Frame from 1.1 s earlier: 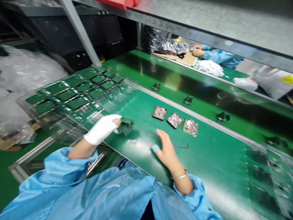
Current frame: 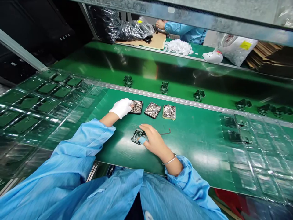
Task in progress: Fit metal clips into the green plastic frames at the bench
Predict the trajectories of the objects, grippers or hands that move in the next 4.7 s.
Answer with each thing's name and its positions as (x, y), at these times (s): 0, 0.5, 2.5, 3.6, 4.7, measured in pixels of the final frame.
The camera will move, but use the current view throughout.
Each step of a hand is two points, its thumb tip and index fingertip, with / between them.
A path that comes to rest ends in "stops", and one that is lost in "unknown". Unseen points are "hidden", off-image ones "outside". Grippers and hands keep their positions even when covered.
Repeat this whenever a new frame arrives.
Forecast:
right hand: (143, 138)/(137, 127) (143, 136)/(138, 126) (148, 120)/(146, 119) (157, 119)/(156, 119) (143, 133)/(145, 132)

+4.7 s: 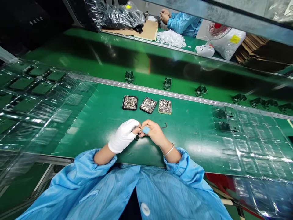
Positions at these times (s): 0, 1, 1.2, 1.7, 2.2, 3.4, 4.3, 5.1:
green plastic frame: (139, 134) (134, 130) (135, 132) (137, 133) (139, 132) (138, 138) stops
left hand: (139, 126)/(139, 130) (135, 134)/(134, 121) (137, 133)/(135, 124) (141, 136)/(139, 126) (138, 131)/(141, 123) (137, 130)/(137, 129) (134, 125)/(135, 125) (132, 123)/(133, 123)
right hand: (141, 128)/(142, 128) (147, 123)/(149, 124) (145, 125)/(146, 126) (144, 130)/(141, 131) (143, 129)/(141, 130) (143, 133)/(137, 129) (152, 107)/(148, 105) (153, 106)/(149, 105)

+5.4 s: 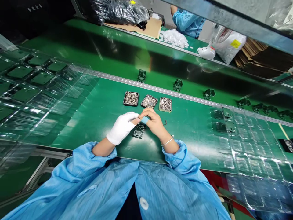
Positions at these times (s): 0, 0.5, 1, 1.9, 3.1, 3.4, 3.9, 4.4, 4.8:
small metal clip: (139, 119) hidden hidden (138, 128) (144, 128) (144, 128) (145, 132) hidden hidden
left hand: (139, 119)/(140, 119) (142, 132)/(137, 129) (140, 132)/(140, 123) (137, 128)/(136, 131) (134, 136)/(133, 124) (134, 136)/(133, 124) (135, 136)/(134, 125) (139, 134)/(137, 118) (139, 136)/(141, 121)
right hand: (141, 117)/(141, 118) (143, 130)/(142, 132) (145, 127)/(143, 129) (143, 131)/(138, 130) (150, 128)/(145, 129) (150, 130)/(144, 129) (150, 130)/(145, 131) (142, 132)/(140, 131) (169, 110)/(166, 109)

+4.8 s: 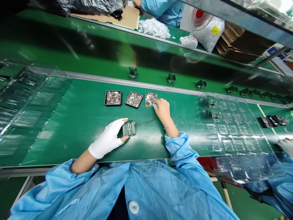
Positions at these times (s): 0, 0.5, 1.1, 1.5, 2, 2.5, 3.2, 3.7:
green plastic frame: (129, 128) (128, 130) (130, 129) (130, 129) (130, 130) (130, 129) (131, 124) (90, 63)
left hand: (128, 136)/(127, 120) (127, 124)/(126, 127) (126, 126)/(130, 121) (126, 126)/(130, 122) (126, 126)/(130, 122) (128, 124)/(127, 118) (128, 133)/(126, 120) (92, 65)/(83, 57)
right hand: (157, 105)/(154, 104) (133, 125)/(128, 126) (134, 125)/(129, 124) (133, 125)/(130, 125) (133, 126)/(129, 126) (132, 124)/(131, 121) (129, 124)/(130, 114) (132, 133)/(127, 119)

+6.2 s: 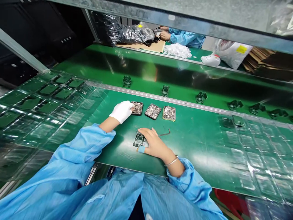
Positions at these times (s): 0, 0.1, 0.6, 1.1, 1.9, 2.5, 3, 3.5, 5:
left hand: (132, 109)/(132, 110) (133, 109)/(133, 110) (134, 109)/(132, 110) (135, 108)/(134, 109) (133, 104)/(132, 107) (140, 127)/(136, 135) (138, 142)/(138, 127) (140, 141)/(141, 131) (143, 139)/(143, 130)
right hand: (138, 148)/(137, 130) (139, 146)/(139, 129) (144, 144)/(139, 130) (144, 144)/(138, 130) (143, 140)/(140, 129) (143, 135)/(138, 134) (154, 131)/(152, 133) (146, 137)/(144, 139) (153, 127)/(150, 126)

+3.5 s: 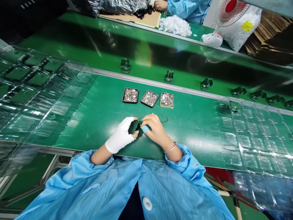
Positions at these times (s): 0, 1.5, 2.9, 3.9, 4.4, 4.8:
left hand: (137, 130)/(138, 120) (141, 127)/(140, 118) (130, 120)/(131, 116) (130, 118)/(132, 114) (132, 117)/(134, 114) (129, 116)/(131, 113)
right hand: (144, 126)/(142, 127) (151, 115)/(147, 114) (154, 100)/(151, 99) stops

